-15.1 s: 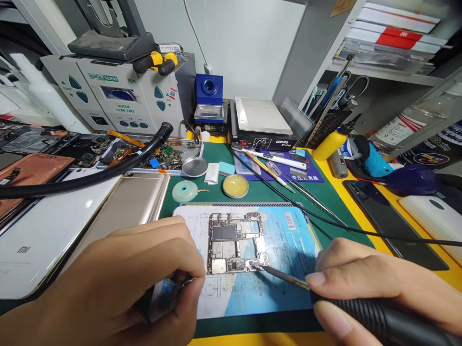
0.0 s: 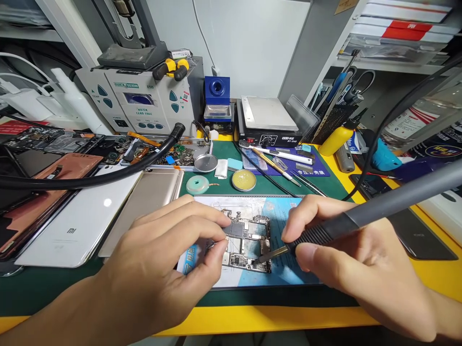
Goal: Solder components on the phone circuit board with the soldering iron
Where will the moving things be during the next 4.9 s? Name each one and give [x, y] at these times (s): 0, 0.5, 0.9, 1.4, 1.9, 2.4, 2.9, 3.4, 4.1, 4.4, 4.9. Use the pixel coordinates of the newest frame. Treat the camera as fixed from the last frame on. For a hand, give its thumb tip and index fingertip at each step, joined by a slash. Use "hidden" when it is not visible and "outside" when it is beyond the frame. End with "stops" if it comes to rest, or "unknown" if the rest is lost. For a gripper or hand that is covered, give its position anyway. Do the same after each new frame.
grey-handled soldering iron: [346, 223] [351, 230] [375, 265] [384, 260] [378, 269] [381, 276] [380, 278] [381, 279] [385, 279] [383, 275] [388, 259]
left hand: [209, 229]/[219, 245] [209, 231]/[218, 250] [214, 271]/[225, 293] [205, 277]/[220, 291] [213, 278]/[224, 294] [219, 273]/[227, 295] [217, 273]/[227, 300] [219, 268]/[229, 293] [221, 262]/[230, 292] [221, 261]/[231, 291] [220, 264]/[233, 288]
right hand: [280, 263]/[288, 252] [283, 255]/[293, 254] [306, 267]/[306, 271] [299, 263]/[303, 269] [300, 265]/[298, 275] [306, 270]/[303, 282] [304, 268]/[308, 281] [306, 269]/[308, 284] [303, 263]/[310, 284] [297, 257]/[311, 280] [302, 252]/[327, 280]

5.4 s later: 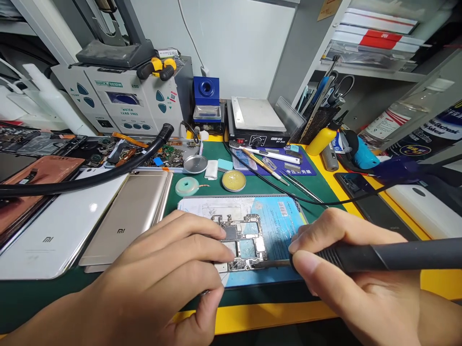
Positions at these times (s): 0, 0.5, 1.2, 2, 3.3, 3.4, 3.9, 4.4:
grey-handled soldering iron: [362, 258] [366, 224] [371, 277] [390, 200] [339, 204] [343, 205] [353, 218] [346, 238]
phone circuit board: [238, 242] [239, 246] [258, 249] [241, 246] [234, 228] [237, 229] stops
small blue-labelled solder wire spool: hidden [175, 280] [197, 288] [174, 281] [178, 278] [179, 278] hidden hidden
left hand: [206, 263]/[218, 295] [255, 284]/[244, 265] [222, 252]/[245, 285] [201, 254]/[215, 282] [193, 253]/[212, 263] [195, 252]/[212, 269] [205, 258]/[219, 279] [232, 278]/[222, 269]
right hand: [287, 248]/[304, 273] [277, 208]/[276, 198] [263, 263]/[282, 251] [306, 186]/[288, 180] [287, 201]/[291, 210] [287, 205]/[292, 209] [279, 226]/[295, 230] [279, 231]/[283, 248]

